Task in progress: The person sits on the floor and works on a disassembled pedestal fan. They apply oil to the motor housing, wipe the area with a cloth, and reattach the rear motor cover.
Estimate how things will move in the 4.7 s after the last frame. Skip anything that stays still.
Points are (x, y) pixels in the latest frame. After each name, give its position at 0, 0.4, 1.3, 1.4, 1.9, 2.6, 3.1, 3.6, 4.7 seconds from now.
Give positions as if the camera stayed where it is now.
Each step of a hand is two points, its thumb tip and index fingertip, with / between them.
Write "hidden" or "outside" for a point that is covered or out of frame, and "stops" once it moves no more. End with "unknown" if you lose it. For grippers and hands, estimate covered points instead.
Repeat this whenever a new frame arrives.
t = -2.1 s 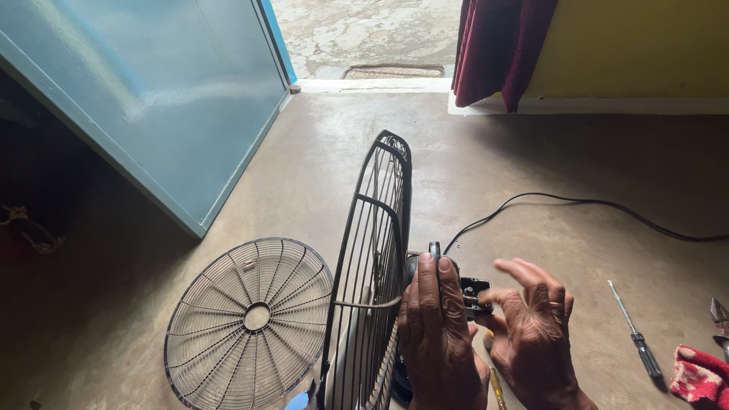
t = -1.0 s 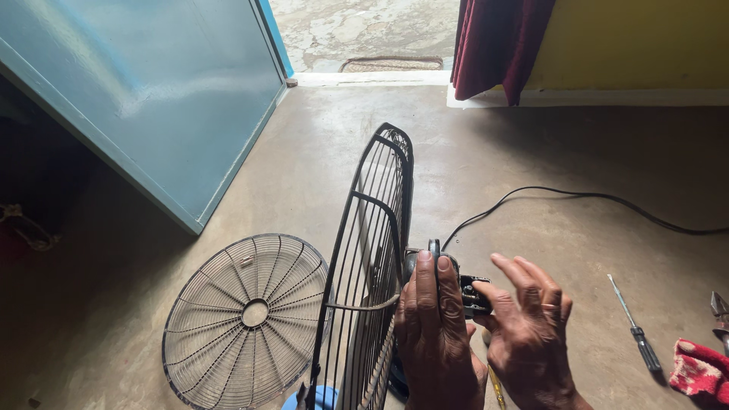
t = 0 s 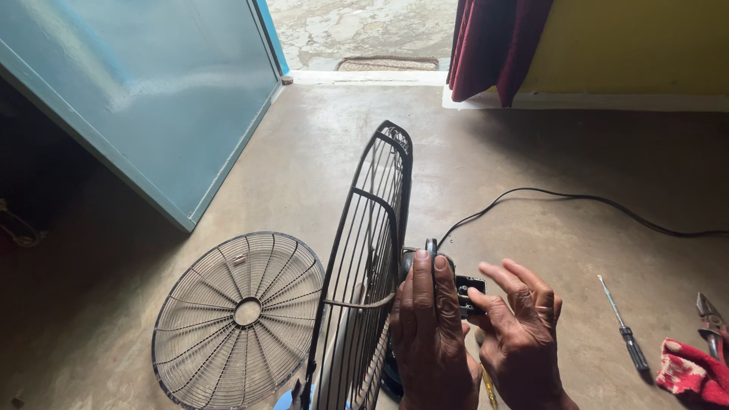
black electric fan: (387, 281) (389, 281) (389, 282) (389, 285) (393, 289) (385, 283) (381, 284) (383, 287) (369, 324)
small yellow oil bottle with red nozzle: (480, 336) (480, 336) (480, 336) (480, 336) (480, 336) (492, 328) (506, 323) (520, 356) outside
left hand: (463, 319)/(437, 260) (462, 318)/(439, 261) (462, 323)/(439, 261) (460, 324)/(439, 260) (463, 329)/(446, 267) (460, 327)/(437, 262) (458, 329)/(435, 262) (463, 335)/(444, 267) outside/(347, 339)
right hand: (478, 317)/(472, 296) (479, 321)/(473, 297) (477, 319)/(470, 297) (482, 322)/(479, 309) (527, 347)/(534, 322) (482, 344)/(492, 321) (490, 330)/(511, 304) (491, 326)/(508, 292) (484, 330)/(500, 284)

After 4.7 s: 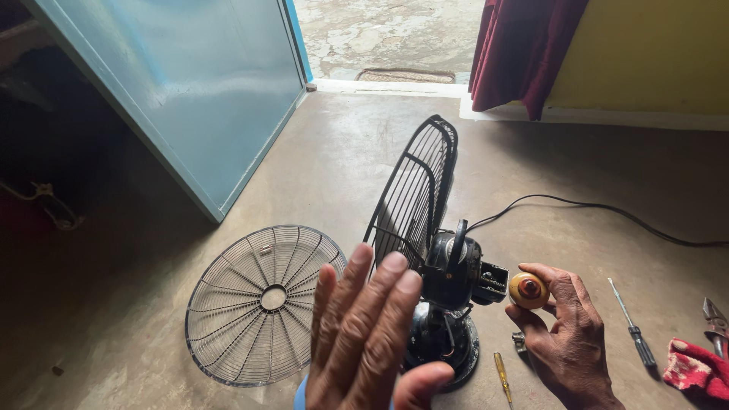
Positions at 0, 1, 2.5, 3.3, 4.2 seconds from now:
black electric fan: (426, 271) (422, 278) (433, 256) (427, 258) (422, 263)
small yellow oil bottle with red nozzle: (529, 290) (538, 299) (534, 291) (519, 295) (508, 307)
left hand: (446, 366)/(409, 281) (320, 291)/(345, 200) (348, 269)/(297, 217) (310, 286)/(296, 239) (317, 289)/(292, 242)
right hand: (507, 308)/(523, 266) (509, 307)/(523, 265) (511, 318)/(516, 268) (517, 317)/(523, 271) (518, 321)/(527, 276)

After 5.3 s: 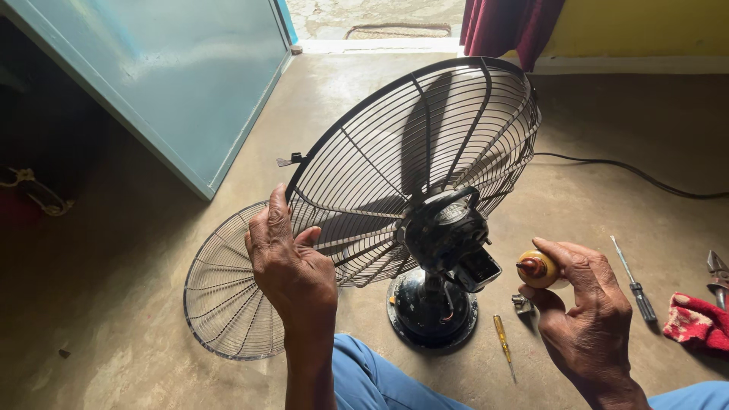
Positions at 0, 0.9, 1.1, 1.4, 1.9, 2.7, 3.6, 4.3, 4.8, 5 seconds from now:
black electric fan: (424, 219) (426, 223) (421, 217) (426, 214) (424, 226) (435, 237) (442, 234) (424, 242) (424, 243) (431, 238)
small yellow oil bottle with red nozzle: (536, 269) (542, 280) (536, 285) (535, 293) (539, 290) (529, 290) (530, 251) (484, 245) (480, 245) (486, 239)
left hand: (300, 243)/(280, 191) (324, 266)/(281, 238) (312, 254)/(278, 218) (304, 238)/(278, 205) (394, 319)/(344, 306) (425, 354)/(420, 334) (390, 325)/(364, 252) (372, 268)/(382, 218) (381, 359)/(396, 341) (355, 346)/(355, 338)
right hand: (522, 290)/(539, 242) (523, 299)/(544, 252) (519, 305)/(539, 258) (520, 311)/(535, 265) (519, 311)/(538, 264) (508, 306)/(527, 264) (509, 273)/(528, 224) (473, 271)/(464, 216) (472, 270)/(463, 218) (476, 266)/(470, 212)

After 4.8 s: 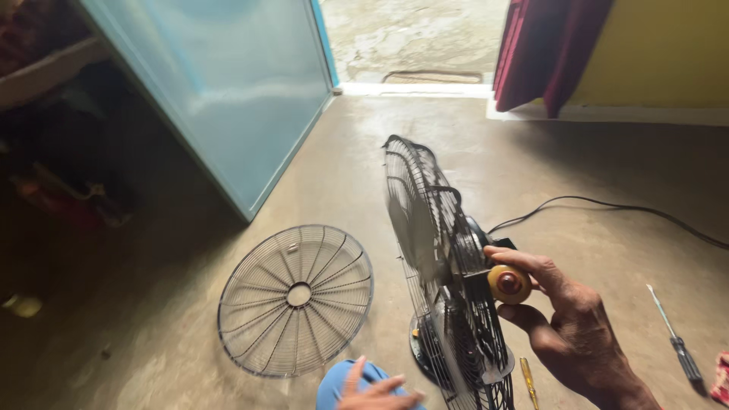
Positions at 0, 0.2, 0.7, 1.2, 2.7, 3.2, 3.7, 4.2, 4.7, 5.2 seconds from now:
black electric fan: (456, 277) (463, 273) (500, 236) (486, 244) stops
small yellow oil bottle with red nozzle: (509, 284) (516, 279) (561, 256) (551, 258) stops
left hand: (405, 391)/(421, 375) (383, 372)/(383, 364) (531, 306)/(523, 276) (442, 307)/(440, 272) (444, 300)/(450, 256) (446, 299)/(452, 257) (447, 303)/(452, 259) (459, 308)/(451, 259) stops
right hand: (501, 307)/(493, 257) (505, 304)/(501, 252) (550, 279)/(559, 230) (553, 278)/(557, 239) (575, 271)/(551, 240) stops

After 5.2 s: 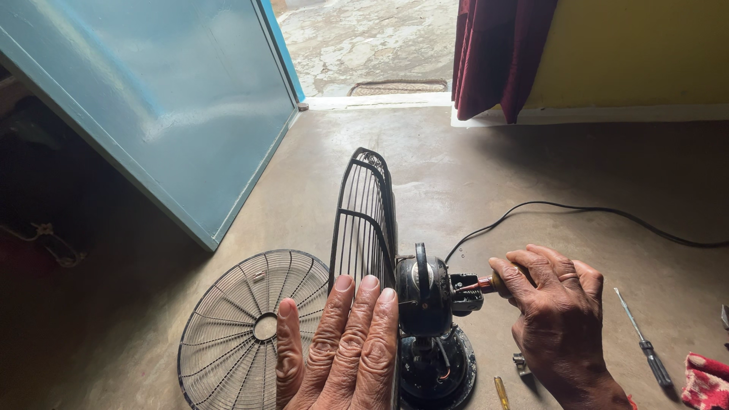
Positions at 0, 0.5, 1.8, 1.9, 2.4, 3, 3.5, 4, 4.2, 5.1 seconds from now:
left hand: (387, 356)/(383, 305) (387, 356)/(383, 303) (382, 353)/(384, 304) (384, 355)/(384, 303) (384, 352)/(386, 302) (382, 353)/(386, 303) (377, 351)/(379, 302) (388, 358)/(392, 316) (393, 361)/(396, 317) (412, 373)/(413, 331)

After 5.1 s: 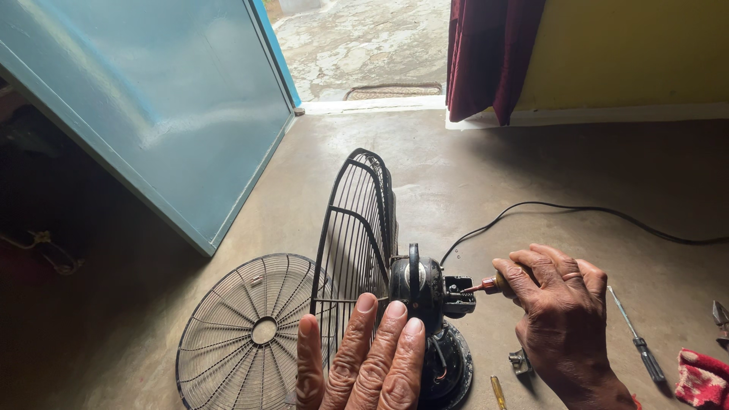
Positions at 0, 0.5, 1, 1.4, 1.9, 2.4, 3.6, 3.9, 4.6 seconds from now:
left hand: (409, 372)/(409, 331) (399, 367)/(401, 324) (399, 359)/(403, 316) (394, 352)/(400, 313) (388, 348)/(396, 314) (382, 346)/(392, 308) stops
right hand: (524, 294)/(499, 262) (533, 295)/(502, 264) (528, 294)/(497, 264) (535, 298)/(502, 268) (537, 303)/(503, 268) (533, 300)/(502, 270) (536, 305)/(506, 271) (538, 307)/(506, 270) (531, 300)/(499, 270)

